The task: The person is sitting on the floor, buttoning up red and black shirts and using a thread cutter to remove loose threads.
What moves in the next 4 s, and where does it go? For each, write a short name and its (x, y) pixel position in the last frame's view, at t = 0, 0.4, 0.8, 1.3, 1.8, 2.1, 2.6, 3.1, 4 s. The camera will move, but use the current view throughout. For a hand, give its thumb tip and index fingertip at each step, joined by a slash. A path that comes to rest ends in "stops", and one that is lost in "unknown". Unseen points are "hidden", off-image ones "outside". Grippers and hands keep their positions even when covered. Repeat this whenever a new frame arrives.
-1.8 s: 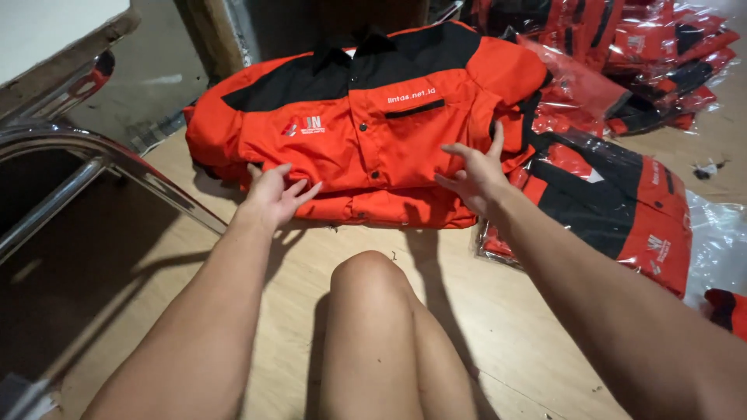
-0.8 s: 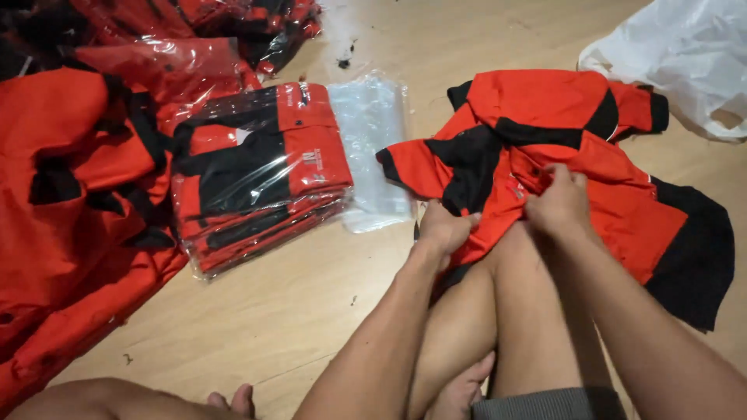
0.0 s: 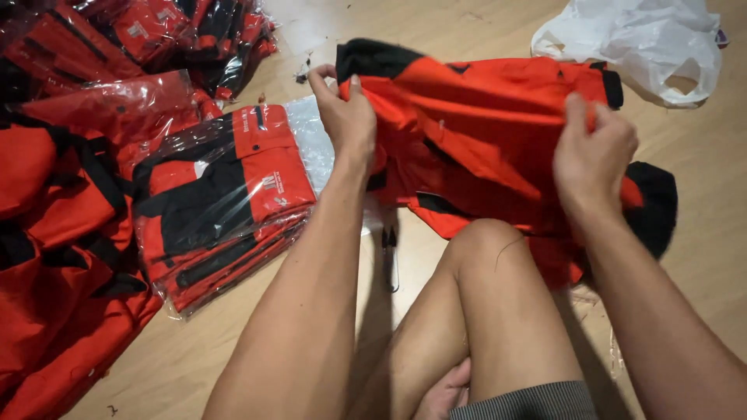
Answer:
red and black button-up shirt: (490, 140) (487, 216) (455, 265) (372, 341) outside outside (228, 419) (267, 402) outside
left hand: (351, 82)/(337, 74) (386, 136)/(381, 156) (369, 169)/(369, 190) (250, 226)/(287, 209) (195, 336)/(219, 338) (171, 328)/(178, 304) (67, 391)/(88, 374) (165, 416)/(131, 347) (5, 350)/(9, 338)
right hand: (578, 99)/(589, 144) (453, 239)/(471, 147) (403, 332)/(407, 266) (451, 194)/(459, 188) (328, 351)/(332, 330) (349, 327)/(358, 306) (401, 306)/(394, 257) (413, 338)/(383, 250) (339, 247)/(359, 232)

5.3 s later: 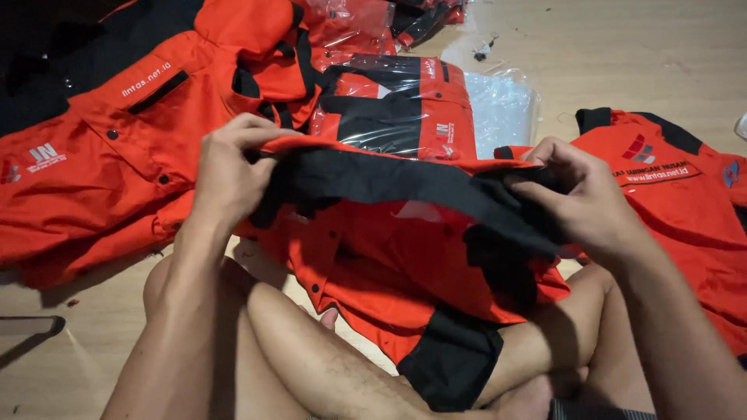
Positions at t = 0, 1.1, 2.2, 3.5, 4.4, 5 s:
red and black button-up shirt: (409, 239) (426, 244) (428, 238) (427, 249) (422, 254) (414, 262)
left hand: (273, 158)/(295, 134) (389, 125)/(397, 146) (369, 125)/(373, 125) (373, 177)/(408, 147) (368, 182)/(410, 155) (336, 324)/(351, 299)
right hand: (517, 189)/(531, 181) (532, 178)/(544, 173) (554, 170)/(565, 163) (478, 192)/(490, 172) (515, 174)/(508, 149) (434, 298)/(439, 286)

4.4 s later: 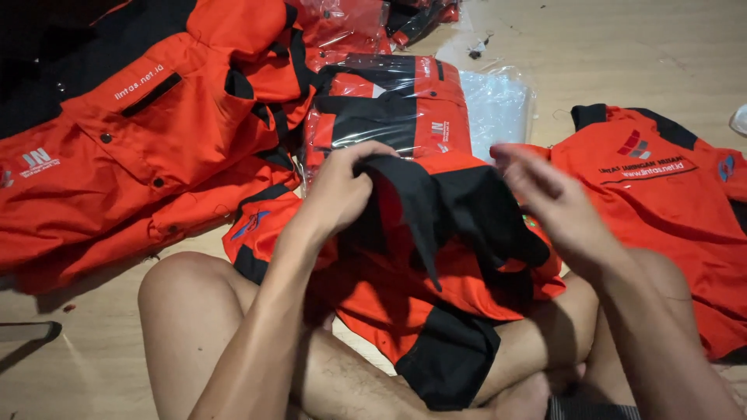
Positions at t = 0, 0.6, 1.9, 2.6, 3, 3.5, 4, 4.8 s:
red and black button-up shirt: (414, 251) (407, 260) (391, 252) (380, 252) (380, 251) stops
small thread cutter snips: hidden hidden hidden hidden hidden (528, 221) (595, 176) (405, 275)
left hand: (360, 180)/(401, 152) (330, 323)/(345, 297) (410, 270)/(412, 258) (411, 274)/(403, 260) (409, 274)/(400, 261) (399, 261)/(394, 256) (380, 241)/(380, 246) (377, 236)/(372, 253)
right hand: (504, 169)/(497, 146) (427, 295)/(431, 282) (554, 234)/(561, 222) (525, 243)/(529, 229) (520, 225)/(523, 219) (532, 231)/(543, 217) (589, 172)/(606, 191) (404, 290)/(413, 276)

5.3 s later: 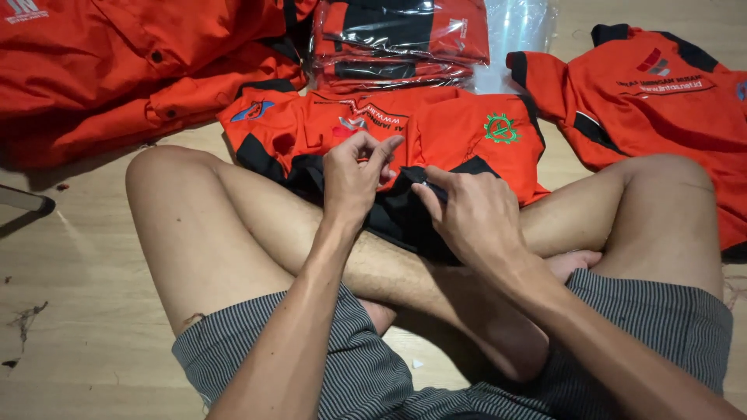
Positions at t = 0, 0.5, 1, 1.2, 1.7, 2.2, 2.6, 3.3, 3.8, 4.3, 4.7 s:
small thread cutter snips: (423, 180) (420, 179) (491, 147) (464, 149) (488, 128) (587, 119) (461, 156) (466, 161) (493, 136) (510, 131) (522, 115)
left hand: (397, 141)/(391, 160) (392, 134)/(386, 154) (345, 113)/(354, 155) (360, 118)/(363, 159) (355, 117)/(360, 158) (398, 150)/(366, 113) (429, 197)/(422, 170) (423, 195)/(415, 180) (422, 186)/(415, 174) (424, 186)/(413, 171) (477, 147)/(467, 123)
right hand: (422, 187)/(425, 178) (421, 188)/(421, 178) (462, 156)/(480, 157) (433, 164)/(438, 161) (459, 126)/(466, 154) (548, 123)/(582, 87) (455, 178)/(456, 169) (457, 181)/(456, 168) (463, 155)/(465, 143) (480, 135)/(481, 134) (500, 113)/(500, 124)

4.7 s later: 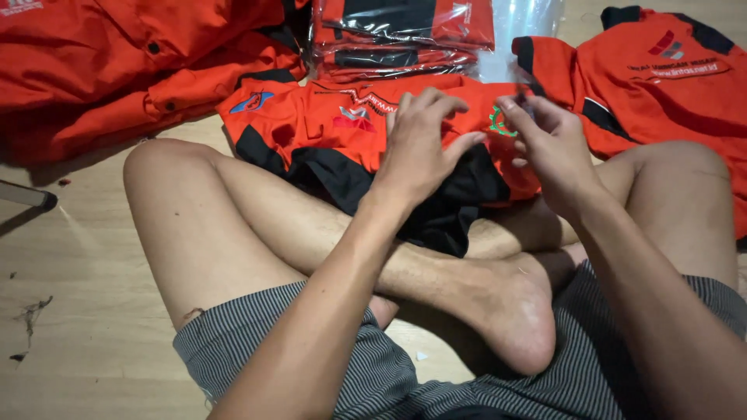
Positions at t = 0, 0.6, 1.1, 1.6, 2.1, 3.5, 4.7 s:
small thread cutter snips: (525, 103) (494, 151) (460, 154) (466, 143) (535, 103) (577, 96) (646, 83)
left hand: (479, 137)/(468, 112) (445, 143)/(440, 144) (447, 134)/(437, 144) (441, 125)/(434, 139) (471, 134)/(438, 145) (436, 153)/(437, 142) (434, 159)/(434, 158)
right hand: (502, 101)/(502, 113) (496, 160)/(487, 144) (475, 160)/(483, 162) (471, 154)/(475, 150) (504, 124)/(514, 115) (549, 116)/(563, 113) (617, 75)/(612, 81)

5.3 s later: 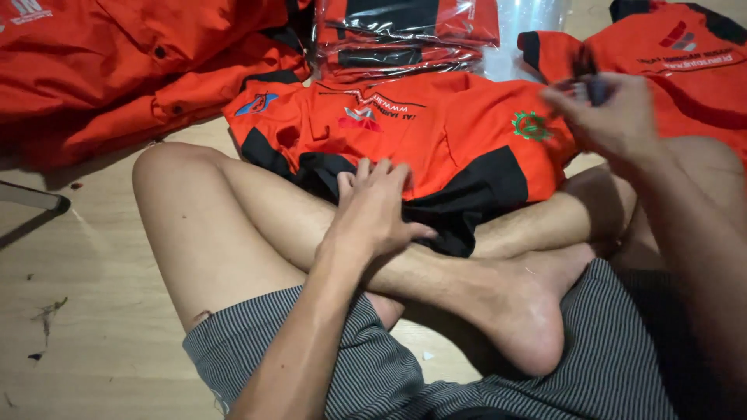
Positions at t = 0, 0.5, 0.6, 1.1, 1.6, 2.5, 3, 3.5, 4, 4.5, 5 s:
red and black button-up shirt: (406, 140) (401, 142) (403, 143) (402, 143) (401, 139) (413, 141) (409, 141) (413, 145) (423, 144) stops
small thread cutter snips: (589, 79) (501, 149) (509, 163) (506, 175) (508, 173) (530, 158) (530, 159) (572, 133) (613, 127) stops
left hand: (427, 235)/(404, 185) (419, 141)/(423, 132) (361, 131)/(365, 124) (350, 168)/(339, 164) (349, 143)/(345, 141) (348, 124)/(340, 131) (348, 128)/(355, 139) (329, 185)/(340, 144) (329, 155)/(326, 146) (306, 127)/(307, 121) (281, 109)/(267, 109)
right hand: (551, 94)/(559, 97) (479, 194)/(491, 172) (489, 212)/(503, 194) (487, 220)/(507, 205) (489, 217)/(507, 203) (500, 196)/(520, 190) (498, 199)/(521, 194) (523, 148)/(546, 152) (576, 128)/(580, 132) (578, 122)/(581, 132) (582, 121)/(587, 132)

